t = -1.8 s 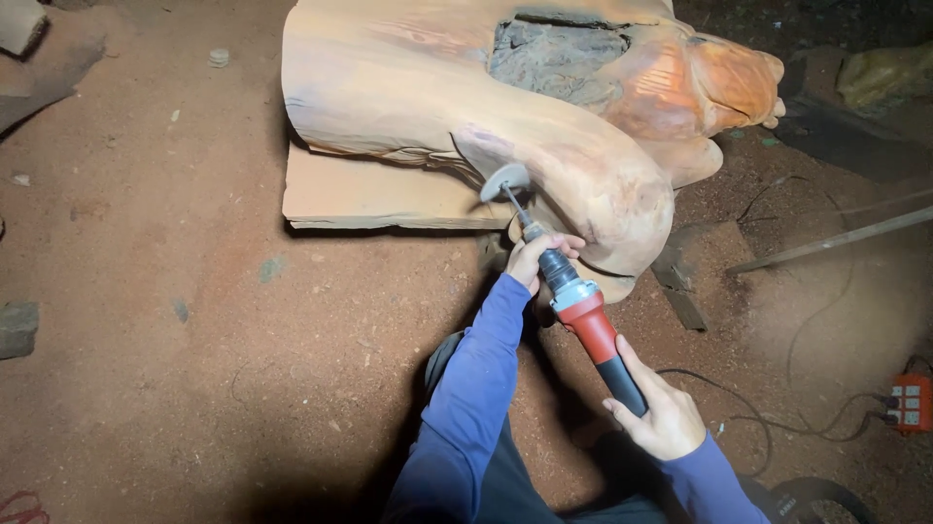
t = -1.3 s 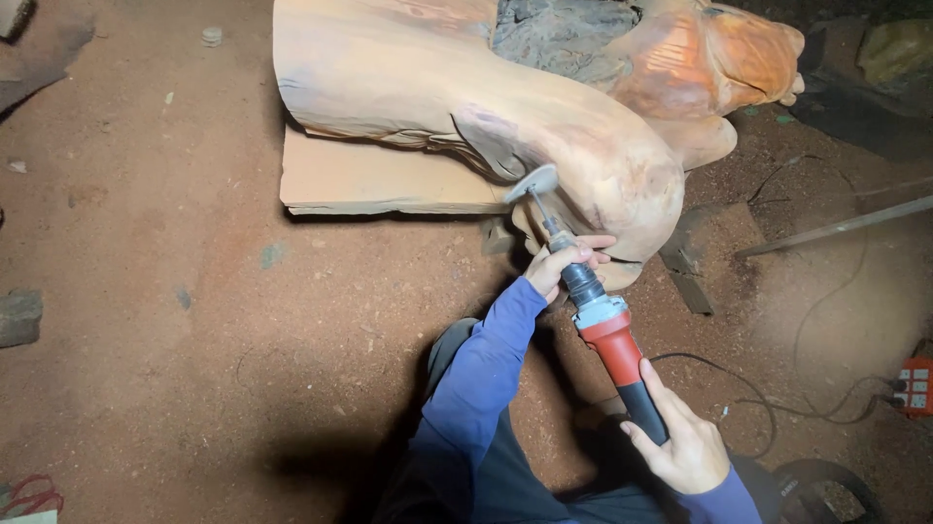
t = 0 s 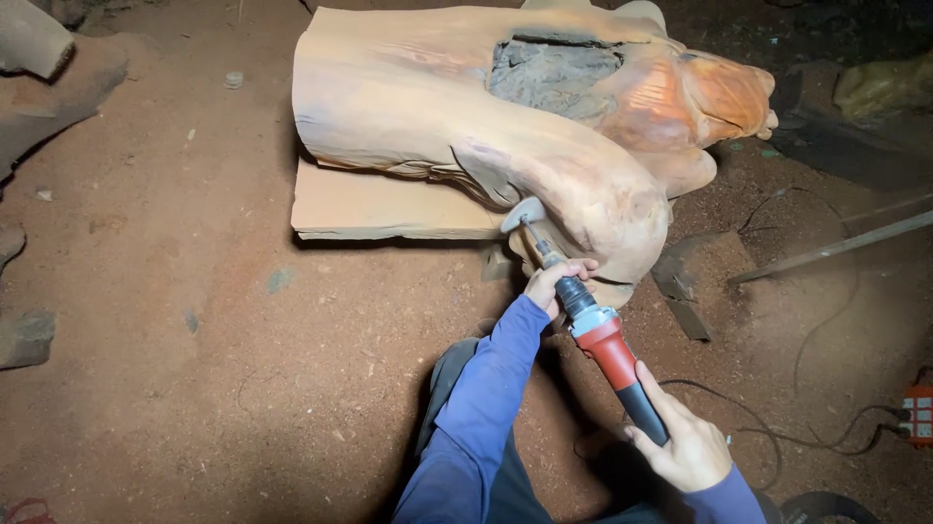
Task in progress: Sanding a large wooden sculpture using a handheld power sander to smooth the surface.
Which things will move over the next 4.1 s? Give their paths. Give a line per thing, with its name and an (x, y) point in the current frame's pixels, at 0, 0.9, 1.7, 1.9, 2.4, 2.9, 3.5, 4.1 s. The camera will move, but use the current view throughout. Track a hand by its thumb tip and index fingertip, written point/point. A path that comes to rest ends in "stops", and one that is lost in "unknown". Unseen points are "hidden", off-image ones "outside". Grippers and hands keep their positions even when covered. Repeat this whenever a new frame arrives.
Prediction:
red and black power sander: (596, 330) (581, 318) (590, 331) (584, 322) (583, 320) (594, 339) (597, 342) (590, 336)
left hand: (573, 265)/(585, 269) (558, 260)/(567, 265) (566, 268)/(578, 277) (561, 261)/(568, 269) (555, 257)/(565, 267) (571, 277)/(595, 265) (574, 280)/(582, 288) (567, 274)/(582, 279)
right hand: (633, 437)/(645, 366) (619, 425)/(628, 355) (624, 436)/(635, 368) (621, 427)/(628, 357) (617, 422)/(626, 356) (626, 448)/(639, 381) (630, 455)/(643, 385) (623, 447)/(635, 377)

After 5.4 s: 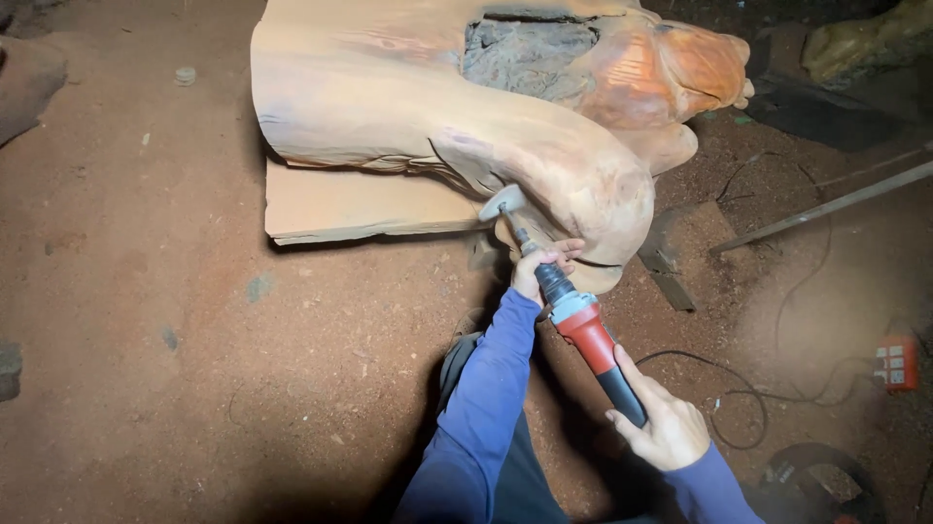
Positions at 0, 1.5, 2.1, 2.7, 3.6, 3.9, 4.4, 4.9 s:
red and black power sander: (576, 314) (600, 358) (584, 350) (572, 343) (569, 342) (580, 353) (579, 351) (567, 334)
left hand: (553, 256)/(570, 251) (579, 294)/(589, 290) (562, 286)/(573, 284) (553, 282)/(563, 275) (553, 285)/(558, 282) (559, 293)/(569, 288) (561, 294)/(571, 292) (554, 277)/(551, 278)
right hand: (616, 421)/(625, 351) (630, 467)/(644, 394) (612, 453)/(629, 387) (604, 446)/(619, 380) (596, 441)/(611, 372) (613, 457)/(627, 388) (607, 451)/(621, 384) (589, 429)/(602, 364)

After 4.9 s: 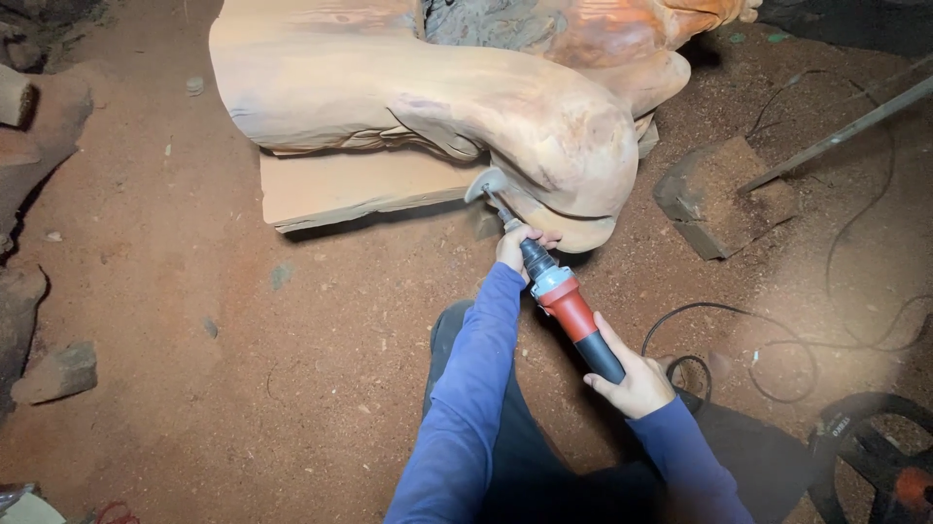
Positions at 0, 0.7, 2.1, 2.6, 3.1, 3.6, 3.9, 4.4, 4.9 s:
red and black power sander: (555, 290) (558, 291) (588, 320) (583, 334) (586, 330) (584, 328) (597, 333) (591, 339) (578, 340)
left hand: (538, 232)/(537, 234) (534, 236)/(554, 222) (568, 261)/(585, 254) (574, 276)/(582, 268) (588, 267)/(574, 264) (594, 268)/(577, 264) (607, 274)/(594, 271) (596, 278)/(584, 274) (580, 278)/(566, 276)
right hand: (582, 383)/(593, 317) (596, 391)/(603, 321) (618, 428)/(631, 357) (605, 434)/(625, 372) (586, 413)/(611, 357) (579, 414)/(599, 367) (585, 420)/(606, 377) (586, 428)/(604, 383) (579, 428)/(596, 381)

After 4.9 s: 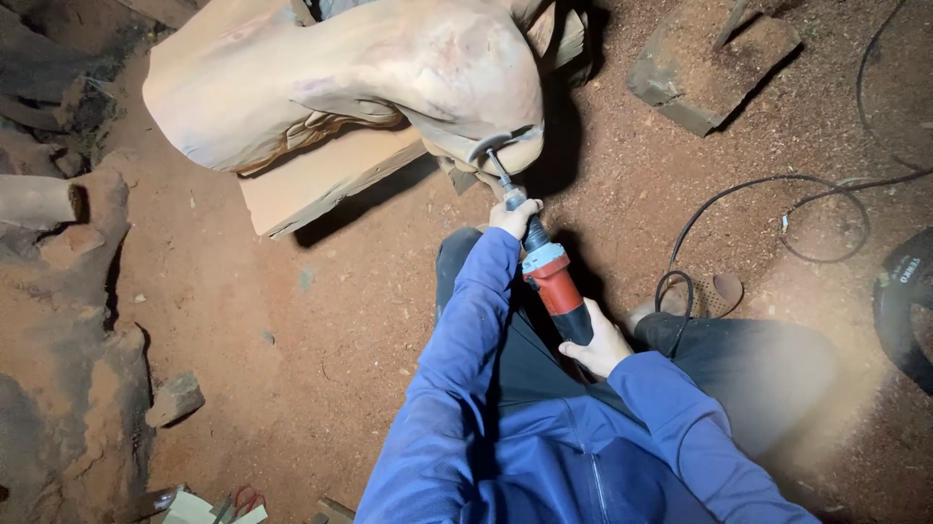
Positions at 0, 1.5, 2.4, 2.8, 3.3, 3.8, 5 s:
red and black power sander: (547, 265) (543, 226) (517, 234) (519, 239) (498, 236) (509, 244) (497, 237)
left hand: (538, 203)/(529, 206) (506, 177)/(513, 179) (487, 180)/(503, 169) (499, 173)/(507, 180) (478, 176)/(488, 178) (486, 181)/(494, 186) (462, 179)/(461, 175)
right hand: (555, 347)/(570, 299) (598, 311)/(583, 235) (564, 325)/(548, 256) (551, 335)/(544, 265) (534, 327)/(528, 258) (540, 331)/(538, 265) (498, 422)/(500, 410)

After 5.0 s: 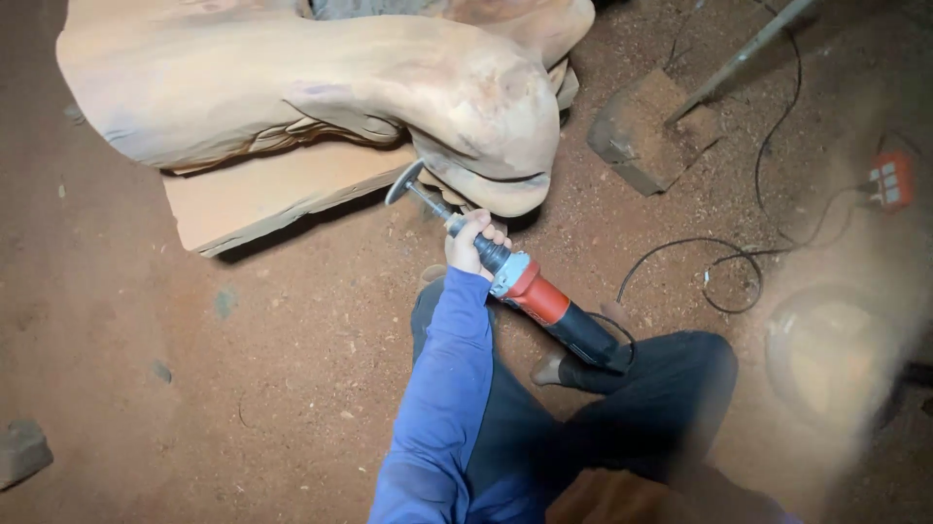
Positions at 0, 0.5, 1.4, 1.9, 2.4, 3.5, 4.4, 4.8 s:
red and black power sander: (518, 278) (548, 301) (549, 293) (549, 287) (545, 279) (510, 260) (485, 267) (469, 247)
left hand: (485, 215)/(483, 211) (537, 236)/(530, 235) (540, 236)/(525, 223) (542, 236)/(529, 220) (534, 226)/(531, 218) (493, 204)/(496, 206) (468, 200)/(481, 189) (443, 184)/(439, 180)
right hand: (560, 488)/(548, 471) (559, 321)/(582, 257) (542, 309)/(554, 265) (534, 312)/(556, 260) (530, 304)/(545, 250) (492, 293)/(507, 238) (487, 282)/(490, 239) (470, 253)/(469, 216)

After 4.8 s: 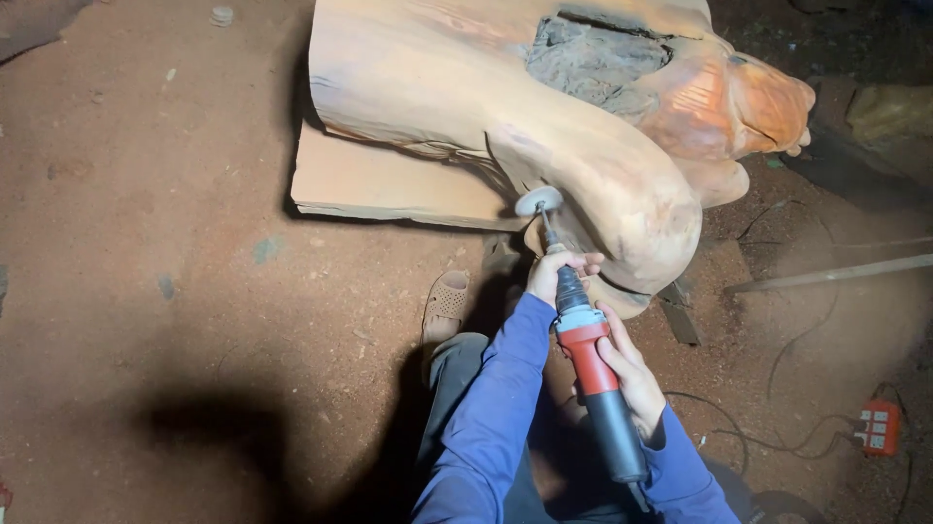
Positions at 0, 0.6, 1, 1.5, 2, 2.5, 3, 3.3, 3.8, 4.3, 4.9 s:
red and black power sander: (582, 329) (594, 325) (591, 322) (605, 346) (614, 360) (606, 339) (617, 359) (624, 375) (622, 373) (635, 385) (639, 398)
left hand: (575, 260)/(571, 253) (584, 256)/(606, 247) (580, 252)/(586, 261) (593, 271)/(621, 258) (599, 284)/(622, 277) (591, 273)/(612, 273) (606, 289)/(631, 274) (615, 302)/(632, 304) (606, 298)/(615, 307) (617, 312)/(625, 327) (623, 323)/(636, 336)
right hand: (601, 343)/(599, 304) (607, 341)/(605, 298) (603, 336)/(603, 292) (616, 362)/(617, 316) (625, 379)/(627, 330) (619, 355)/(619, 311) (629, 379)/(628, 331) (639, 394)/(640, 345) (636, 390)/(638, 342) (648, 405)/(649, 354) (652, 419)/(654, 368)

